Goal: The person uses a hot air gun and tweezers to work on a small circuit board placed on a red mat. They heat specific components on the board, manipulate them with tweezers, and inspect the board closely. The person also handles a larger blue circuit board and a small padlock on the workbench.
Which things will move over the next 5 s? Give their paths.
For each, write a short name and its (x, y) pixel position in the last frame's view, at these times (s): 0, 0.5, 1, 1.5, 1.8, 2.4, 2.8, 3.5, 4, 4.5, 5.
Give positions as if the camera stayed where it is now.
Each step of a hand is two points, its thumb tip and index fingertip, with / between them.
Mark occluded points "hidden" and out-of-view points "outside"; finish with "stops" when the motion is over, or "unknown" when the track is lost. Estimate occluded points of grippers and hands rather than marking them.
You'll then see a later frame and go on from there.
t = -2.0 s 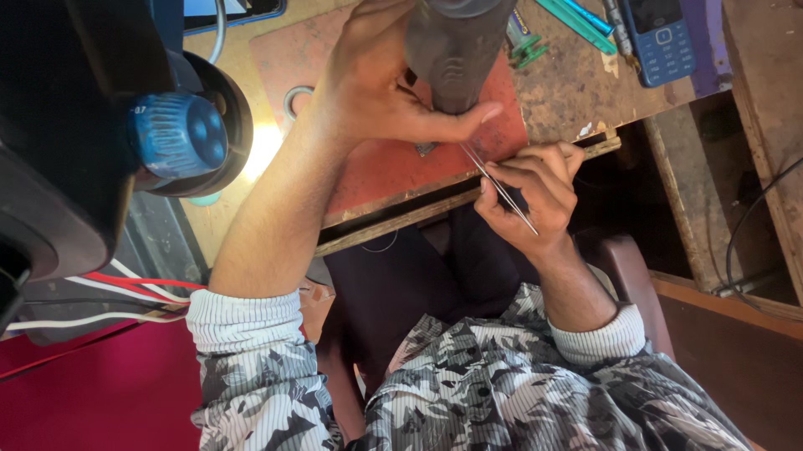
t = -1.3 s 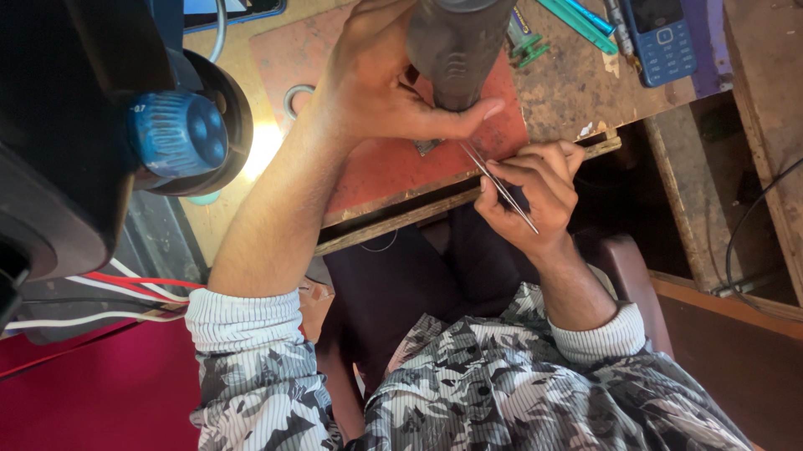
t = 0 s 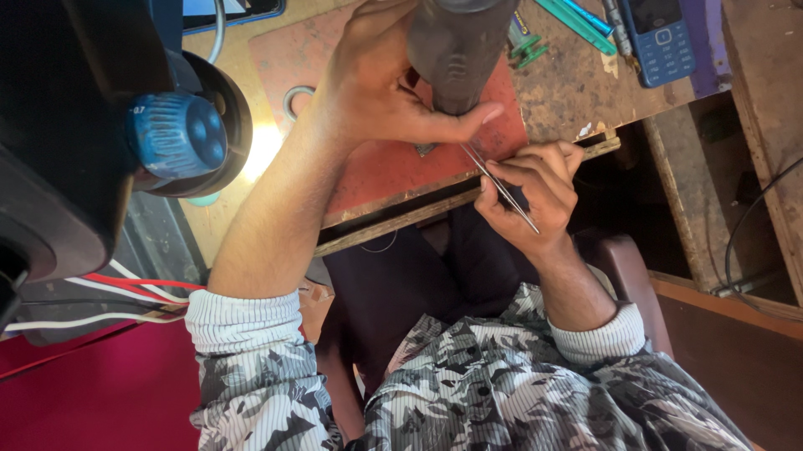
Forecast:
black hot air gun: (458, 45) (456, 43) (447, 37) (440, 35) (439, 36) (439, 42) (444, 40) (438, 35) (441, 36) (447, 45) (447, 47)
metal tweezers: (501, 188) (502, 187) (500, 186) (529, 167) (528, 166) (521, 187) (519, 181) (528, 169) (528, 170) (501, 194) (497, 190)
left hand: (487, 110)/(462, 51) (478, 106)/(456, 55) (478, 95)/(449, 64) (488, 88)/(444, 65) (479, 90)/(443, 63) (484, 96)/(447, 59) (479, 96)/(435, 61) (490, 82)/(434, 53) (488, 84)/(436, 59) (485, 96)/(441, 67) (484, 97)/(441, 63)
right hand: (478, 175)/(492, 165) (482, 175)/(494, 165) (482, 175)/(494, 165) (512, 160)/(527, 149) (514, 160)/(527, 146) (503, 172)/(519, 163) (503, 167)/(518, 157) (514, 163)/(527, 149) (513, 163)/(526, 150) (482, 180)/(495, 170) (480, 179)/(492, 167)

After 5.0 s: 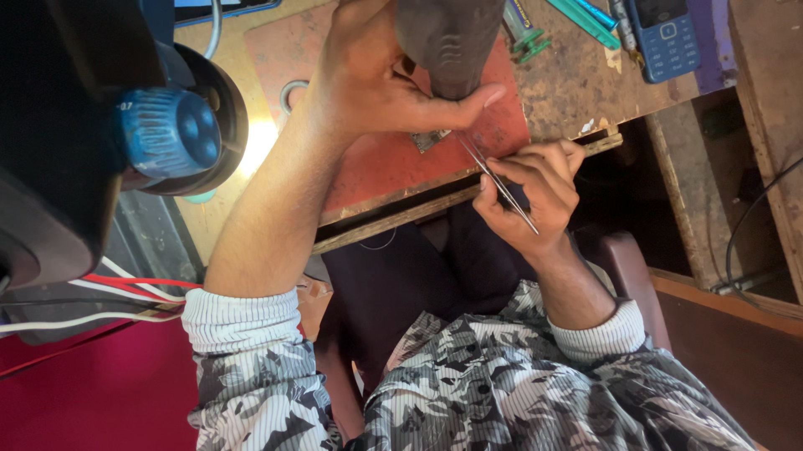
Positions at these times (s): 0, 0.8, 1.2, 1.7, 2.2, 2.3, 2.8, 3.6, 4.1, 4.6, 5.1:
black hot air gun: (449, 38) (452, 37) (452, 38) (452, 38) (451, 38) (453, 38) (453, 40) (448, 39) (399, 27) (352, 25) (343, 24)
metal tweezers: (499, 185) (504, 188) (504, 186) (504, 186) (502, 187) (502, 187) (506, 189) (519, 176) (545, 105) (496, 105) (497, 102)
small dark circuit board: (429, 140) (429, 140) (429, 140) (429, 140) (429, 140) (429, 140) (429, 140) (429, 140) (429, 140) (434, 123) (432, 121)
left hand: (486, 90)/(443, 55) (474, 89)/(444, 44) (477, 89)/(447, 45) (478, 90)/(448, 51) (476, 91)/(445, 50) (485, 91)/(446, 49) (476, 92)/(447, 48) (476, 93)/(440, 52) (469, 60)/(409, 47) (459, 27)/(396, 0) (436, 19)/(419, 2)
right hand: (482, 174)/(494, 162) (487, 174)/(497, 168) (485, 172)/(496, 166) (485, 172)/(496, 164) (485, 174)/(494, 166) (484, 174)/(494, 166) (487, 173)/(499, 165) (502, 163)/(514, 155) (518, 104)/(507, 88) (485, 134)/(462, 95) (485, 141)/(474, 100)

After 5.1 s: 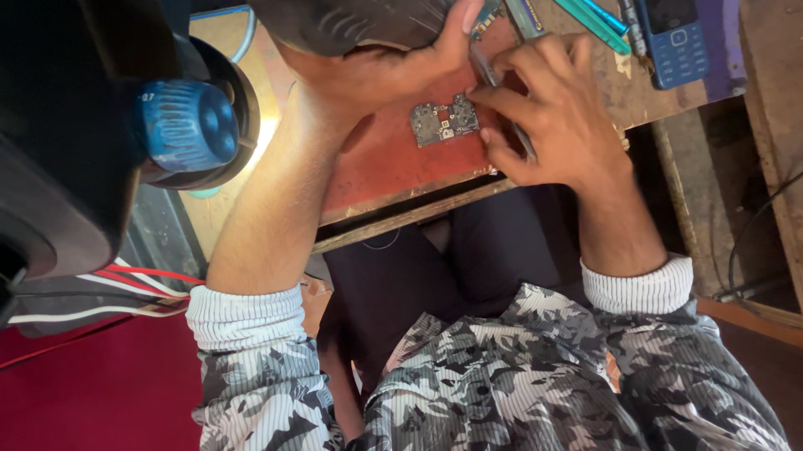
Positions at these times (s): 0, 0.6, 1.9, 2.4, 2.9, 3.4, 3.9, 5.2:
black hot air gun: (354, 20) (341, 22) hidden (368, 33) (383, 29) (410, 25) (419, 27) (448, 32)
metal tweezers: (504, 103) (499, 131) (478, 204) (489, 193) (512, 202) (505, 183) (505, 176) (506, 171)
left hand: (447, 17)/outside (432, 11)/outside unknown
right hand: (491, 141)/(482, 100) (479, 161)/(473, 119) (463, 192)/(473, 184) (471, 180)/(488, 170) (497, 186)/(513, 182) (487, 168)/(506, 165) (486, 162)/(503, 157) (486, 160)/(502, 153)

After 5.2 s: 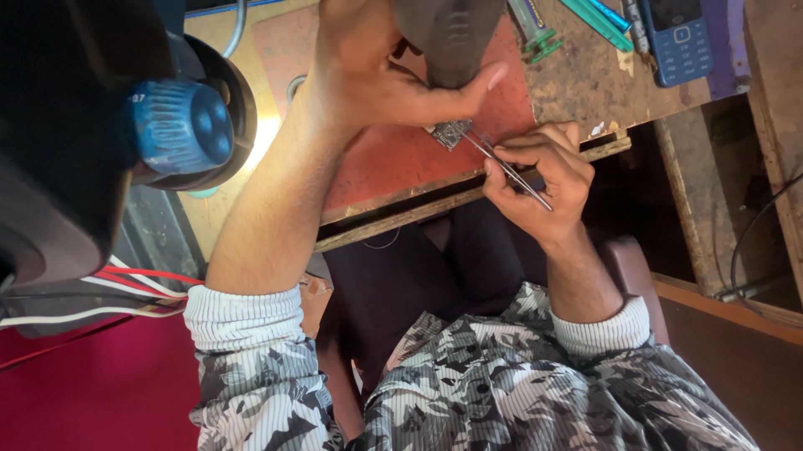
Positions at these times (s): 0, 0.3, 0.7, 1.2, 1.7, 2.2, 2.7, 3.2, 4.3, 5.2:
black hot air gun: (450, 30) (458, 31) (454, 31) (456, 30) (460, 30) (471, 31) (473, 31) (465, 31) (474, 31) (455, 25)
left hand: (489, 71)/(444, 30) (488, 79)/(446, 24) (486, 79)/(445, 25) (486, 78)/(445, 24) (492, 78)/(446, 30) (490, 80)/(452, 30) (494, 77)/(456, 30) (491, 69)/(453, 19) (490, 72)/(454, 29) (488, 53)/(443, 26)
right hand: (488, 159)/(504, 152) (488, 159)/(504, 152) (488, 163)/(501, 153) (491, 162)/(504, 152) (489, 161)/(503, 152) (489, 161)/(502, 153) (489, 161)/(503, 154) (491, 161)/(505, 154) (491, 161)/(505, 153) (505, 151)/(523, 147)

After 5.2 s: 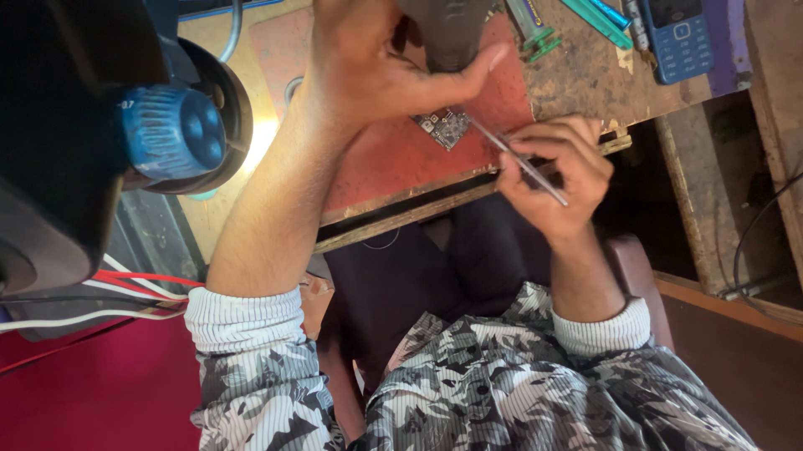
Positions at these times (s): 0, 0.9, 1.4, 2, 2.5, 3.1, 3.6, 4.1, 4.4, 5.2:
black hot air gun: (449, 25) (418, 5) (420, 9) (433, 14) (436, 20) (448, 29) stops
metal tweezers: (517, 159) (627, 110) (614, 114) (556, 158) (514, 172) stops
left hand: (483, 52)/(436, 26) (491, 23)/(420, 28) (492, 31)/(413, 32) (490, 35)/(429, 21) (491, 49)/(435, 21) (488, 67)/(442, 31) (488, 65)/(442, 30) (494, 64)/(444, 35) (483, 65)/(442, 35) (492, 64)/(441, 38)
right hand: (502, 150)/(519, 146) (654, 125)/(632, 143) (641, 128)/(621, 144) (547, 152)/(564, 146) (495, 162)/(512, 154) stops

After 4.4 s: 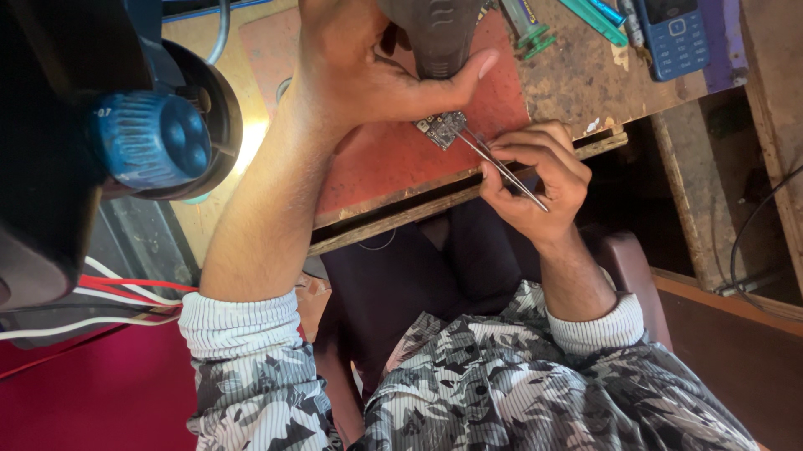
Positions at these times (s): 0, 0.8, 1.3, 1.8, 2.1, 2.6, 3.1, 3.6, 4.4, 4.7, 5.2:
right hand: (484, 162)/(498, 152) (483, 159)/(499, 152) (486, 161)/(504, 152) (489, 146)/(504, 136) (488, 152)/(502, 141) (487, 150)/(501, 139) (494, 153)/(512, 145) (492, 153)/(509, 146) (488, 151)/(506, 145) stops

